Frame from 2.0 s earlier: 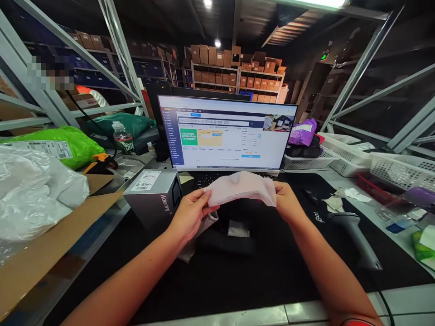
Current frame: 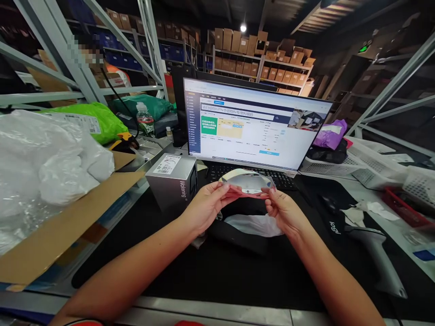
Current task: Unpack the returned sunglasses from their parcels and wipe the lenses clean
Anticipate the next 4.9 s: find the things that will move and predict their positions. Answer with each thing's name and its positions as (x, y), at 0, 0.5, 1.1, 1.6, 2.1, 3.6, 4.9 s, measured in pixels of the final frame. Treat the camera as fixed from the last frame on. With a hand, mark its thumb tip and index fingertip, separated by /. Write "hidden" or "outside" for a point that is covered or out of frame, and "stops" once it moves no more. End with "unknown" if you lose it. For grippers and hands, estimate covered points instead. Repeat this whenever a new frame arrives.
pink-framed mirrored sunglasses: (247, 184) (259, 182) (263, 178) (263, 180) (262, 181) (283, 211) (338, 203)
left hand: (234, 183)/(236, 188) (234, 187)/(236, 197) (235, 175)/(248, 173) (245, 166)/(265, 164) (243, 163)/(262, 167) (262, 213)/(270, 207) (328, 193)/(340, 208)
right hand: (269, 188)/(263, 190) (289, 179)/(277, 185) (270, 212)/(266, 215) (261, 211)/(264, 214) (261, 210)/(267, 212) (315, 218)/(306, 215) outside

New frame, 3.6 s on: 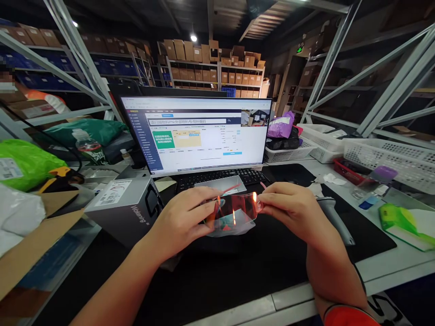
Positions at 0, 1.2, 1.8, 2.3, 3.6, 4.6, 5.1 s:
pink-framed mirrored sunglasses: (233, 209) (281, 187) (291, 215) (296, 220) (294, 223) (298, 224) (294, 215)
small spray bottle of blue cleaner: (370, 201) (370, 201) (386, 191) (343, 251) (332, 236) (333, 263) (410, 226)
left hand: (217, 216)/(222, 209) (272, 181)/(282, 190) (275, 205)/(292, 222) (281, 213)/(299, 230) (279, 217)/(297, 233) (282, 215)/(298, 234) (290, 209)/(294, 219)
right hand: (259, 207)/(253, 206) (393, 196)/(407, 194) (382, 182)/(393, 183) (331, 259)/(321, 220) (323, 244)/(316, 212) (316, 265)/(310, 236) (389, 216)/(422, 205)

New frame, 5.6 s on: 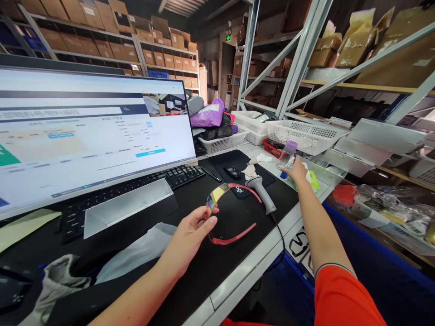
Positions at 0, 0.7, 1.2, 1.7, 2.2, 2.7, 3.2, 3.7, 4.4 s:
pink-framed mirrored sunglasses: (217, 201) (221, 204) (220, 201) (223, 206) (222, 214) (223, 217) (224, 217) (226, 221) (222, 220)
white tissue: (310, 174) (317, 162) (296, 174) (201, 228) (208, 216) (212, 219) (212, 211) (221, 214) (211, 227)
left hand: (221, 216)/(219, 210) (217, 222)/(217, 209) (216, 222)/(217, 208) (214, 229)/(215, 213) (218, 234)/(212, 225) (213, 233)/(210, 231) (212, 233)/(209, 233) (217, 237)/(211, 235) (214, 236)/(204, 236)
right hand: (282, 169)/(298, 157) (325, 159)/(328, 159) unknown

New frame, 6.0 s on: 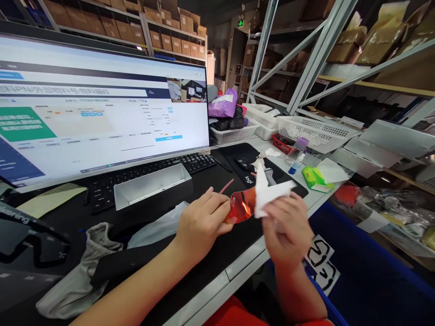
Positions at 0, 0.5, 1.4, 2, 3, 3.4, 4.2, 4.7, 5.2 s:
pink-framed mirrored sunglasses: (243, 204) (239, 201) (231, 195) (235, 194) (234, 185) (240, 189) (237, 192) (237, 190) (232, 181)
white tissue: (269, 190) (257, 173) (246, 170) (263, 166) (236, 208) (234, 210) (246, 201) (224, 216) (222, 207)
left hand: (234, 212)/(230, 212) (230, 209)/(229, 213) (227, 205)/(224, 208) (225, 205)/(223, 208) (225, 207)/(223, 202) (224, 207)/(228, 206) (229, 209)/(228, 204) (219, 209)/(223, 207) (219, 206)/(221, 202)
right hand: (268, 210)/(261, 211) (258, 190)/(247, 185) (247, 183)/(236, 180) (265, 173)/(265, 168) (243, 211)/(244, 198) (237, 203)/(252, 217) (248, 187)/(257, 201) (223, 210)/(239, 230) (231, 195)/(241, 216)

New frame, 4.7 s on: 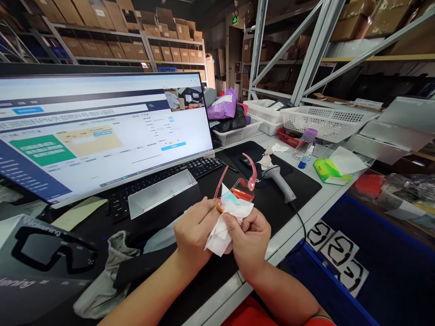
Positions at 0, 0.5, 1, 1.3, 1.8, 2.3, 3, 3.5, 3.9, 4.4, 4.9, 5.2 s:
pink-framed mirrored sunglasses: (238, 192) (232, 184) (228, 190) (226, 184) (228, 185) (227, 199) (231, 212) (223, 221) (222, 213) (224, 214) (227, 208) (232, 215)
white tissue: (228, 220) (225, 211) (239, 202) (220, 206) (216, 219) (242, 215) (290, 193) (250, 232) (247, 215) (250, 217) (273, 187) (277, 195)
left hand: (221, 213)/(225, 210) (221, 210)/(222, 206) (228, 212)/(226, 204) (217, 207)/(216, 204) (218, 213)/(216, 212) (225, 220)/(225, 206) (205, 220)/(218, 215) (211, 224)/(214, 227) (212, 221)/(218, 220) (214, 225)/(217, 222) (210, 221)/(212, 219) (210, 222)/(220, 219)
right hand: (226, 214)/(244, 233) (232, 198)/(245, 219) (241, 181)/(257, 194) (227, 193)/(243, 211) (215, 211)/(233, 234) (243, 194)/(267, 203) (303, 183)/(319, 196) (240, 220)/(265, 209) (242, 207)/(245, 187) (245, 209)/(249, 196) (273, 178)/(279, 173) (280, 187)/(279, 178)

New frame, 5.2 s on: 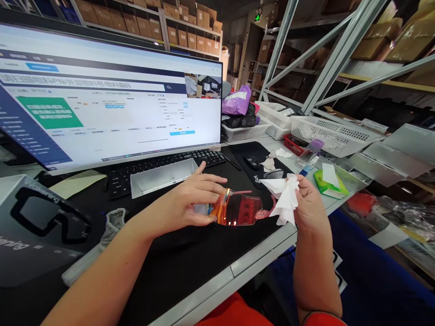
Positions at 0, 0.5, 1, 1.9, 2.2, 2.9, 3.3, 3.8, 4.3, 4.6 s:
pink-framed mirrored sunglasses: (239, 209) (240, 211) (247, 170) (251, 179) (258, 180) (251, 174) (253, 177) (252, 171) (252, 166) (229, 170)
white tissue: (284, 197) (267, 205) (258, 202) (236, 208) (244, 212) (242, 206) (235, 205) (252, 196) (237, 199) (231, 207)
left hand: (216, 213)/(227, 212) (217, 216)/(229, 214) (222, 193)/(222, 162) (237, 208)/(234, 218) (243, 216)/(234, 228) (241, 210)/(237, 221) (237, 207)/(236, 215) (242, 210)/(240, 219) (227, 202)/(229, 176) (225, 192)/(209, 161)
right hand: (290, 189)/(287, 181) (274, 193)/(268, 184) (264, 195)/(274, 190) (243, 206)/(258, 206) (260, 207)/(275, 205) (255, 198)/(267, 202) (245, 202)/(260, 214) (262, 191)/(270, 203) (244, 198)/(260, 212) (233, 211)/(237, 228)

